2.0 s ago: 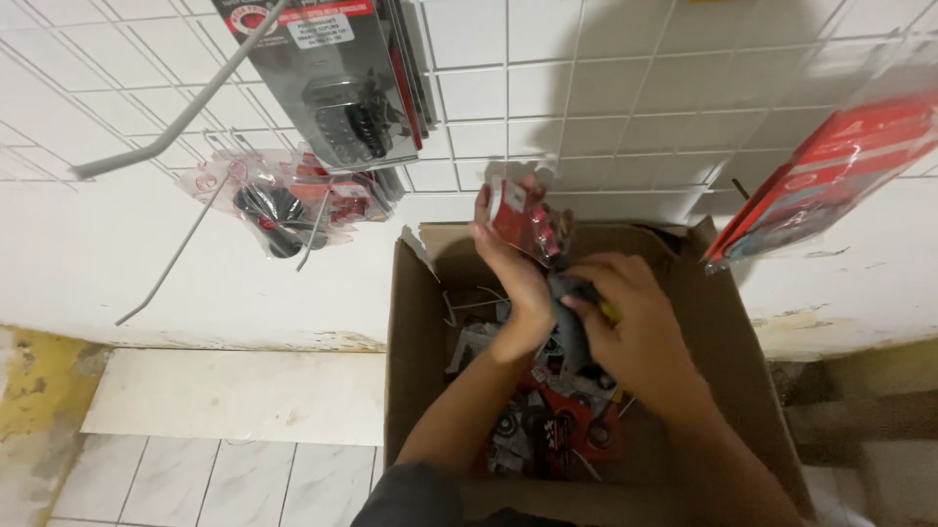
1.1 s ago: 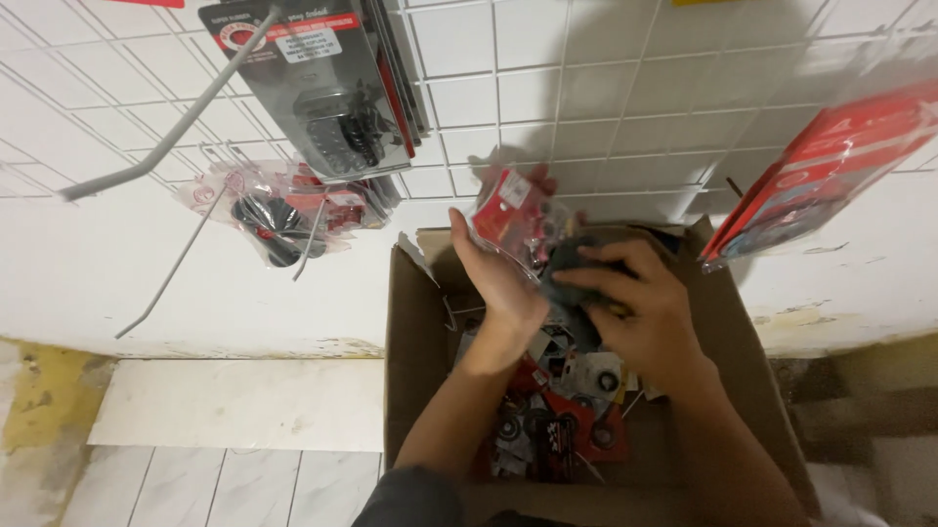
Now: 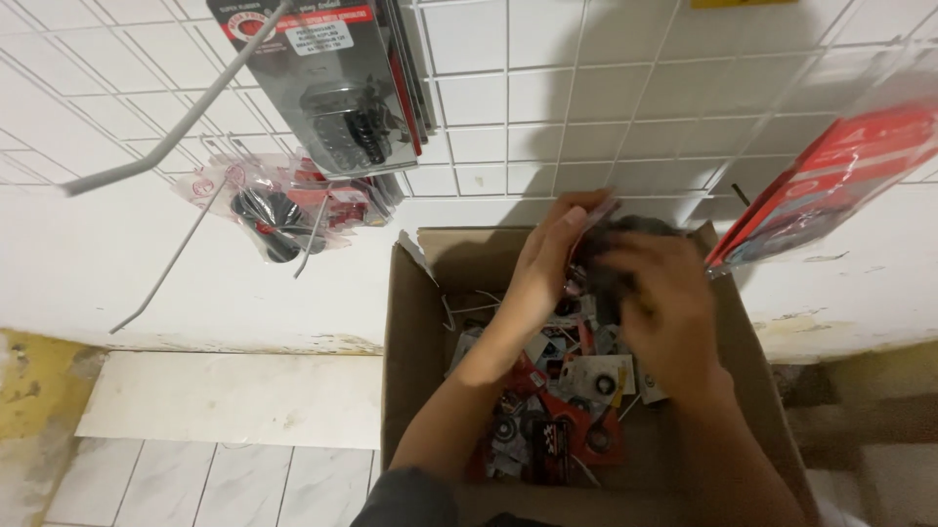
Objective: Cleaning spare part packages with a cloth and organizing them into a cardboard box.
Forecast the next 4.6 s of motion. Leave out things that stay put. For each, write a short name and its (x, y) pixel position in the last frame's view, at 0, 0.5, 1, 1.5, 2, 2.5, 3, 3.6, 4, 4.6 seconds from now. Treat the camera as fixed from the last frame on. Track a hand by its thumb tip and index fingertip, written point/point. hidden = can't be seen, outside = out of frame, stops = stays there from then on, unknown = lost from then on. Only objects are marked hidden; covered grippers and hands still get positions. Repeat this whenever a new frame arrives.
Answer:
red and clear spare part packet: (586, 242) (589, 229) (591, 240) (594, 253) (582, 251) (566, 244) (580, 224) (569, 258) (570, 264) (580, 254)
dark gray cloth: (623, 261) (605, 273) (633, 257) (638, 244) (642, 275) (597, 284) (582, 270) (616, 247) (614, 256) (621, 268)
left hand: (575, 208)/(606, 189) (580, 199)/(605, 194) (583, 222)/(640, 211) (638, 258)/(634, 209) (597, 217)/(580, 188) (546, 215)/(560, 213) (564, 240)/(543, 192) (578, 201)/(596, 237) (578, 203)/(595, 240) (585, 214)/(602, 244)
right hand: (623, 283)/(600, 257) (606, 294)/(578, 266) (611, 270)/(596, 248) (649, 247)/(643, 215) (615, 259)/(635, 219) (575, 283)/(593, 250) (551, 302)/(538, 268) (611, 269)/(600, 221) (607, 255)/(603, 228) (590, 273)/(596, 254)

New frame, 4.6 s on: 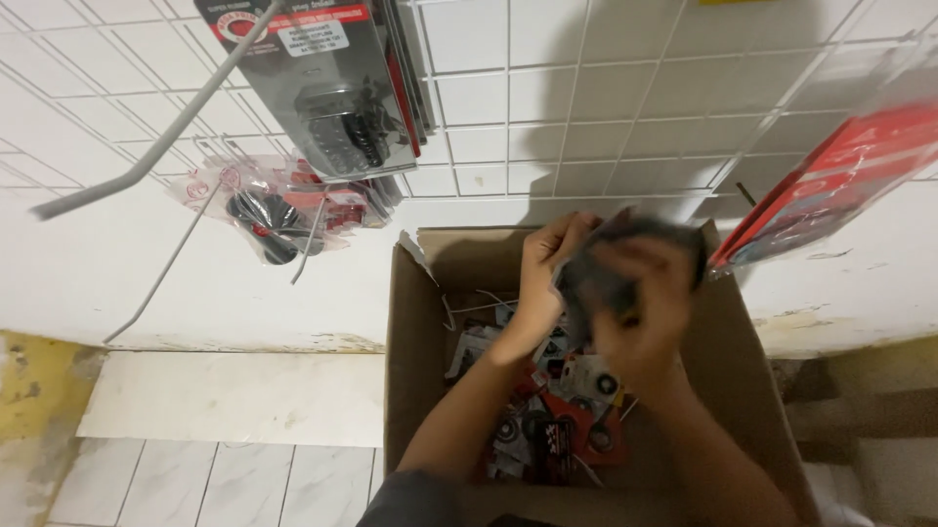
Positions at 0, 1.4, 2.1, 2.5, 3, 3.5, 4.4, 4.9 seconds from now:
red and clear spare part packet: (580, 252) (547, 234) (594, 231) (606, 230) (583, 238) (577, 271) (540, 221) (591, 233)
dark gray cloth: (623, 266) (584, 282) (586, 280) (590, 283) (613, 268) (647, 237) (573, 281) (571, 301)
left hand: (586, 212)/(603, 242) (526, 196)/(536, 209) (560, 212)/(590, 220) (582, 232)/(607, 223) (581, 211)/(593, 239) (583, 212)/(599, 234) (511, 186)/(524, 206) (565, 214)/(592, 242)
right hand: (591, 272)/(597, 253) (580, 308)/(554, 273) (559, 299)/(537, 271) (553, 304)/(541, 276) (596, 290)/(577, 253) (628, 255)/(614, 216) (570, 312)/(536, 274) (549, 296)/(553, 264)

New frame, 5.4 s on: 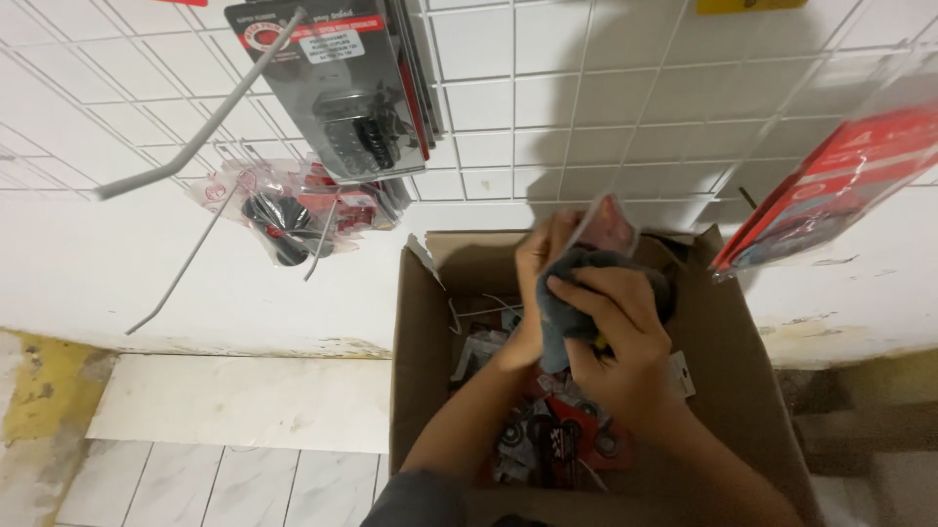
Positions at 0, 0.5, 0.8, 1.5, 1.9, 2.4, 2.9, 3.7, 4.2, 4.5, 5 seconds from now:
red and clear spare part packet: (598, 237) (581, 245) (577, 265) (612, 230) (613, 224) (572, 274) (569, 273) (566, 232) (586, 232) (587, 229) (566, 254)
dark gray cloth: (586, 296) (590, 307) (629, 257) (606, 284) (605, 275) (620, 252) (627, 250) (562, 308) (570, 296) (579, 288) (574, 311)
left hand: (581, 231)/(598, 229) (567, 218)/(586, 227) (574, 210)/(591, 225) (583, 217)/(602, 239) (576, 216)/(596, 240) (583, 213)/(604, 243) (569, 204)/(588, 227) (543, 192)/(561, 212) (564, 198)/(580, 229) (557, 200)/(576, 236) (558, 203)/(573, 215)
right hand: (574, 305)/(551, 280) (565, 350)/(548, 304) (626, 275)/(617, 234) (589, 292)/(571, 259) (573, 278)/(569, 254) (599, 243)/(618, 219) (599, 247)/(608, 224) (545, 315)/(542, 284) (550, 292)/(563, 263) (546, 307)/(566, 279) (539, 310)/(576, 271)

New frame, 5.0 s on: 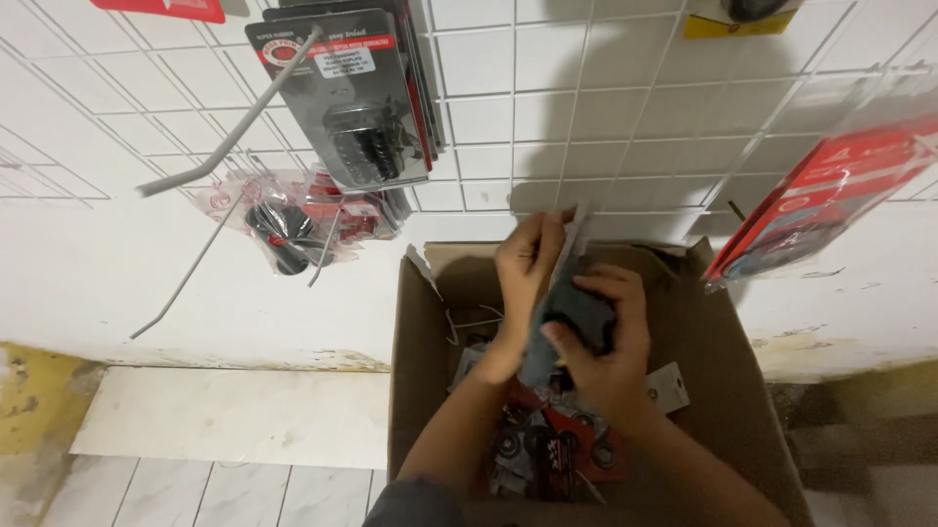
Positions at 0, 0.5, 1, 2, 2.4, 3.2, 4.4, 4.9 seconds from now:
red and clear spare part packet: (566, 263) (594, 245) (588, 258) hidden hidden (586, 255) (607, 269) (571, 228)
dark gray cloth: (575, 319) (639, 318) (668, 253) (640, 280) (639, 275) (646, 257) (643, 261) (597, 266)
left hand: (559, 215)/(573, 226) (569, 206)/(490, 159) (556, 213)/(615, 193) (590, 231)/(633, 231) (633, 236)/(656, 221) (552, 197)/(602, 199) (632, 315)/(617, 225) (553, 244)/(576, 191)
right hand: (541, 318)/(576, 280) (651, 264)/(663, 245) (685, 281)/(716, 230) (601, 304)/(596, 274) (594, 301)/(594, 272) (637, 273)/(636, 247) (654, 266)/(662, 229) (606, 274)/(605, 239)

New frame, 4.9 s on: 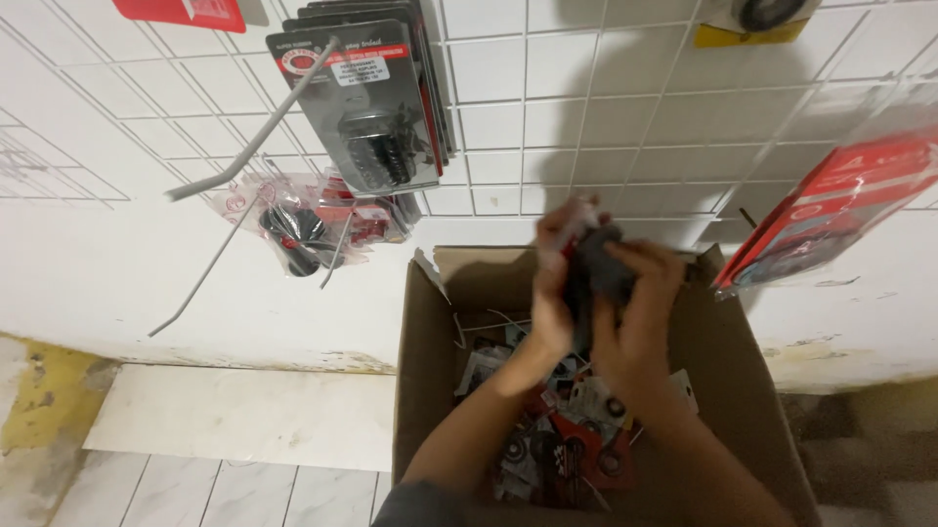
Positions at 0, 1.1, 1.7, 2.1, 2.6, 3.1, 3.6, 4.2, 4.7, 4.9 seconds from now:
red and clear spare part packet: (573, 237) (588, 261) (568, 251) (580, 263) (582, 268) (583, 273) (588, 282) (594, 280) (588, 282) (586, 283)
dark gray cloth: (598, 275) (628, 262) (638, 241) (641, 234) (622, 274) (647, 249) (640, 260) (660, 247) (639, 274) (645, 244)
left hand: (555, 253)/(578, 201) (580, 305)/(596, 223) (531, 182)/(578, 174) (555, 206)/(600, 209) (562, 230)/(616, 228) (562, 218)/(588, 204) (585, 219)/(600, 218) (569, 232)/(622, 226) (579, 235)/(612, 240) (601, 254)/(611, 235)
right hand: (607, 283)/(606, 248) (614, 278)/(646, 241) (607, 279)/(601, 242) (624, 271)/(614, 235) (571, 323)/(569, 290) (621, 283)/(611, 245) (614, 289)/(605, 258) (640, 270)/(635, 241) (596, 303)/(589, 270) (638, 270)/(622, 241)

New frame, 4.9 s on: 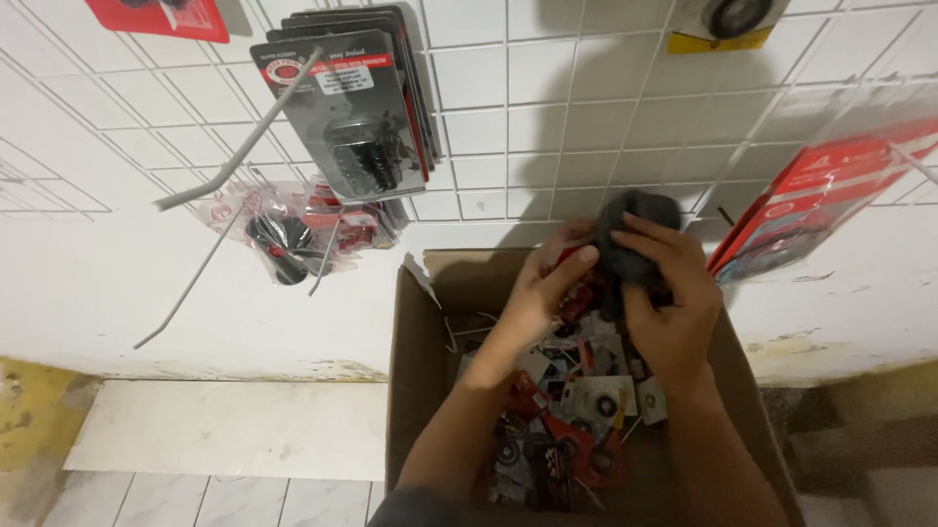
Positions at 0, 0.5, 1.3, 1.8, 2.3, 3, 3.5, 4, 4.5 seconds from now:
red and clear spare part packet: (577, 281) (562, 255) (530, 234) (527, 236) (553, 255) (576, 239) (582, 240) hidden hidden
dark gray cloth: (635, 242) (613, 259) (567, 307) (546, 323) (612, 283) (586, 294) (587, 285) (626, 268) (636, 276)
left hand: (592, 253)/(601, 234) (534, 229)/(571, 206) (488, 213)/(524, 184) (483, 213)/(541, 194) (508, 198)/(570, 204) (549, 216)/(576, 196) (552, 222)/(584, 204) (562, 218)/(599, 222) (581, 249)/(628, 240)
right hand: (629, 267)/(612, 239) (618, 273)/(613, 234) (576, 315)/(563, 276) (547, 353)/(543, 309) (608, 293)/(610, 261) (578, 289)/(588, 264) (580, 295)/(580, 266) (592, 305)/(577, 275) (615, 287)/(607, 256)

